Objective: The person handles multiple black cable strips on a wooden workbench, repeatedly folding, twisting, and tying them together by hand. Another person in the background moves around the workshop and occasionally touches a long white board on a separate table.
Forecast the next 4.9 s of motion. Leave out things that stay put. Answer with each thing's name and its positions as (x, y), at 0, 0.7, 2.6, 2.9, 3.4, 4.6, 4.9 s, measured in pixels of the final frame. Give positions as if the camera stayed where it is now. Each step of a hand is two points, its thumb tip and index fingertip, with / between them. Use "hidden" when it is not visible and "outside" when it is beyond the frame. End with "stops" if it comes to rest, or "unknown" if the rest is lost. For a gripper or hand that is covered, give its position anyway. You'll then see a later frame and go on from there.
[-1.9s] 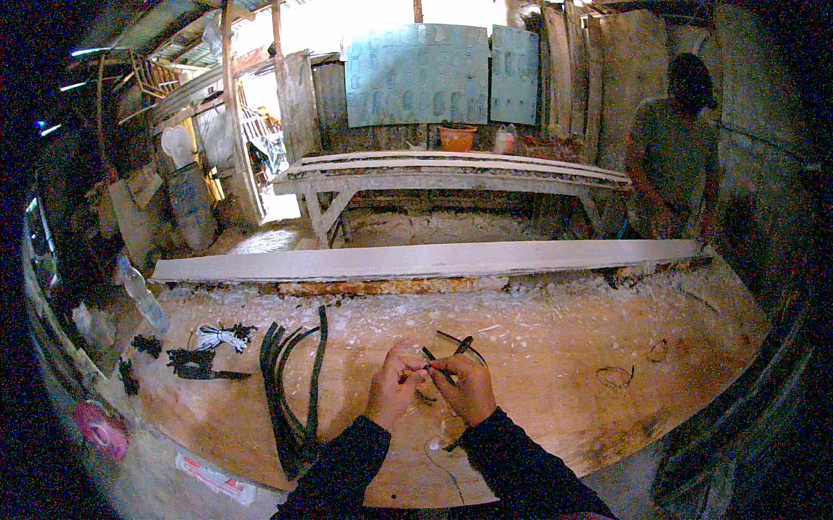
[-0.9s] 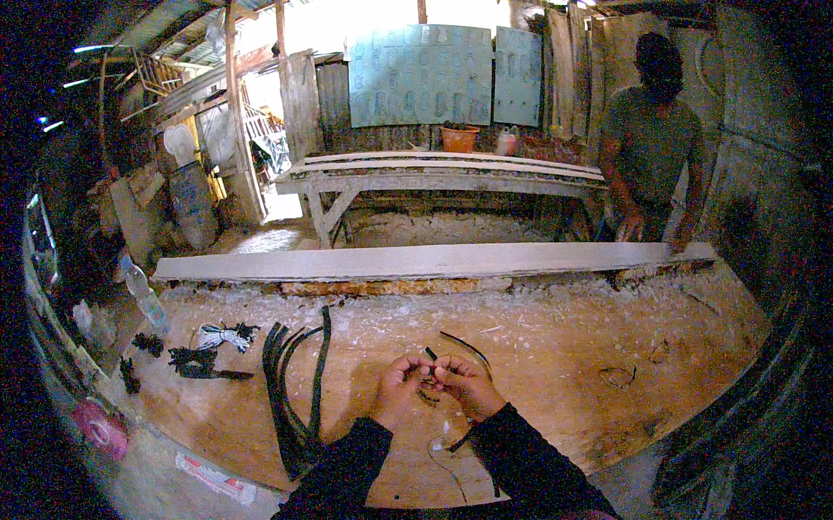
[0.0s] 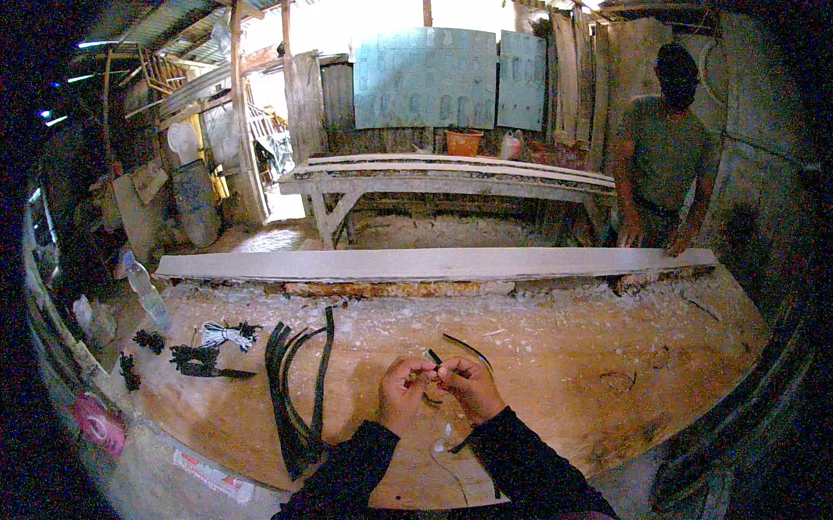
left hand: (431, 371)/(427, 368) (434, 372)/(433, 366) (414, 364)/(412, 358) (427, 370)/(430, 364) (424, 371)/(429, 370) (441, 392)/(438, 368) (432, 379)/(431, 358)
right hand: (443, 371)/(440, 370) (440, 375)/(440, 373) (433, 382)/(437, 375) (431, 377)/(434, 368) (432, 380)/(433, 375) (442, 374)/(442, 374) (473, 353)/(468, 347)

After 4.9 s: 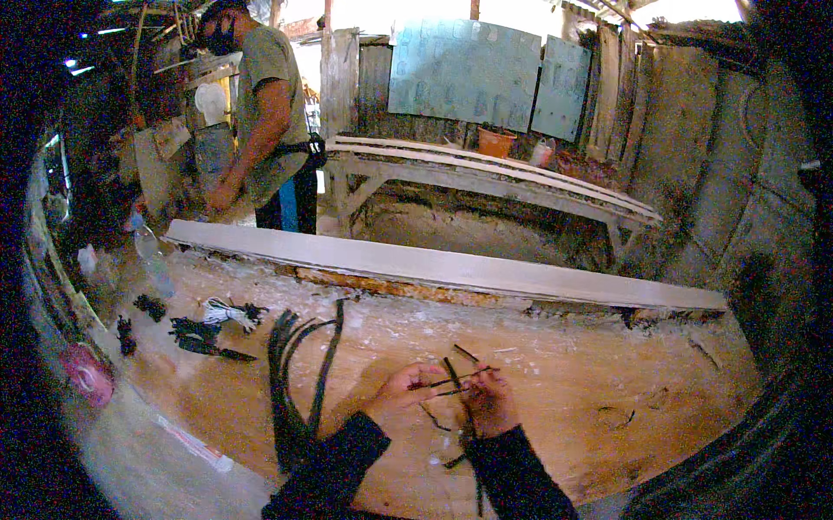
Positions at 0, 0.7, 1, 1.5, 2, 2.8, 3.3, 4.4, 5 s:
thin black cable strip: (454, 382) (451, 372) (470, 397) (416, 374) (410, 400) (414, 409) (427, 389) (444, 391) (449, 389)
left hand: (436, 389)/(438, 367) (440, 377)/(427, 350) (463, 418)/(468, 386) (397, 354)/(392, 349) (412, 375)/(408, 372) (413, 376)/(409, 375) (421, 380)/(415, 378) (434, 406)/(423, 403) (440, 400)/(428, 401)
right hand: (483, 372)/(479, 365) (468, 388)/(475, 376) (481, 376)/(484, 362) (434, 400)/(434, 393) (421, 439)/(406, 433) (415, 443)/(415, 438) (436, 403)/(444, 404) (473, 380)/(477, 374) (472, 377)/(474, 374)

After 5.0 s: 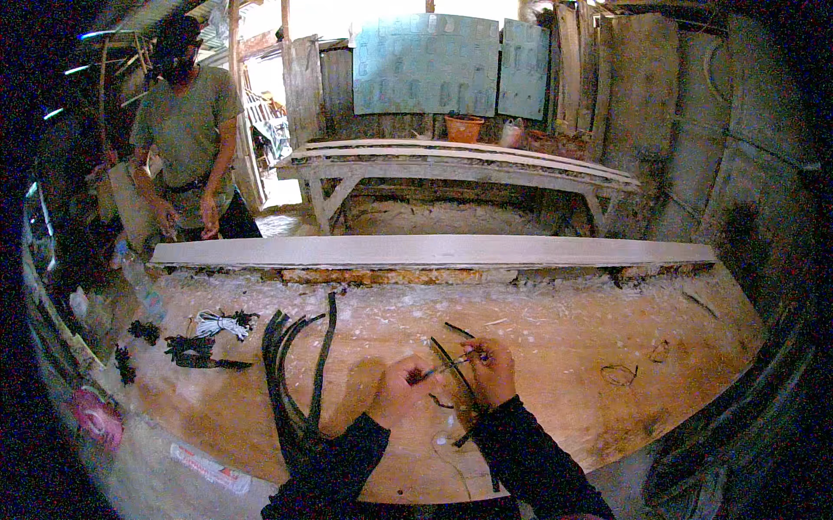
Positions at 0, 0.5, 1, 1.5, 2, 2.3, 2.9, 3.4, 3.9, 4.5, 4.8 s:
thin black cable strip: (445, 367) (414, 362) (404, 377) (424, 365) (456, 375) (442, 361) (399, 377) (427, 367) (454, 377) (419, 365) (407, 366)
left hand: (438, 378)/(425, 381) (392, 347)/(384, 346) (391, 350)/(386, 349) (413, 364)/(410, 360) (447, 400)/(444, 394) (427, 374)/(417, 373) (390, 351)/(388, 350) (416, 370)/(412, 367) (443, 406)/(439, 404) (409, 362)/(398, 365) (389, 345)/(379, 346)
right hand: (466, 351)/(468, 348) (438, 385)/(439, 383) (423, 406)/(412, 399) (439, 386)/(443, 380) (471, 354)/(467, 347) (469, 352)/(469, 350) (416, 414)/(407, 405) (435, 387)/(442, 384) (468, 355)/(478, 352) (453, 360)/(456, 356) (429, 385)/(428, 380)

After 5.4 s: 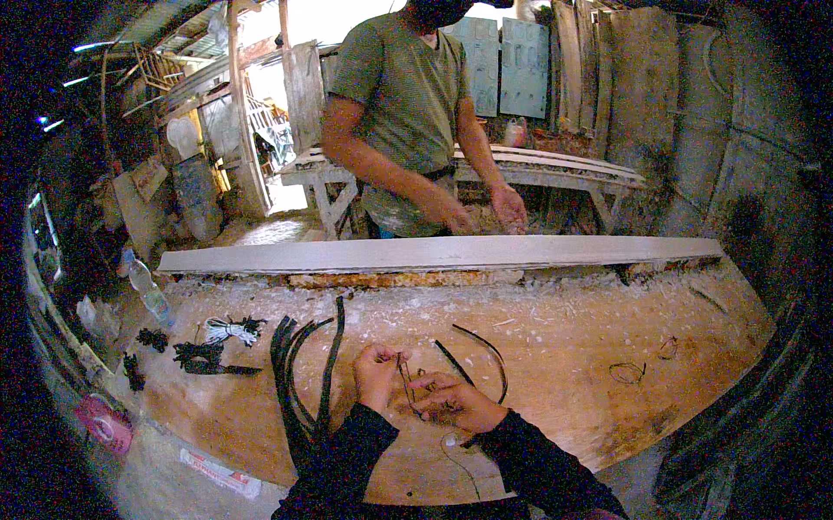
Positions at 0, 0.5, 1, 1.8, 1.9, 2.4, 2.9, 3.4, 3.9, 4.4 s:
thin black cable strip: (407, 383) (420, 377) (439, 373) (467, 376) (460, 374) (406, 376) (423, 380) (462, 380) (457, 365) (408, 376)
left hand: (404, 354)/(393, 357) (408, 362)/(406, 362) (433, 377)/(428, 375) (463, 406)/(452, 405) (450, 402)/(437, 403) (393, 351)/(388, 352) (412, 362)/(412, 363) (454, 410)/(450, 409) (439, 383)/(435, 382) (395, 351)/(393, 349)
right hand: (427, 424)/(411, 410) (428, 409)/(430, 400) (450, 378)/(456, 375) (472, 354)/(475, 346) (472, 355)/(474, 348) (426, 408)/(417, 399) (435, 402)/(436, 398) (467, 358)/(472, 352) (478, 351)/(483, 348) (426, 410)/(418, 401)

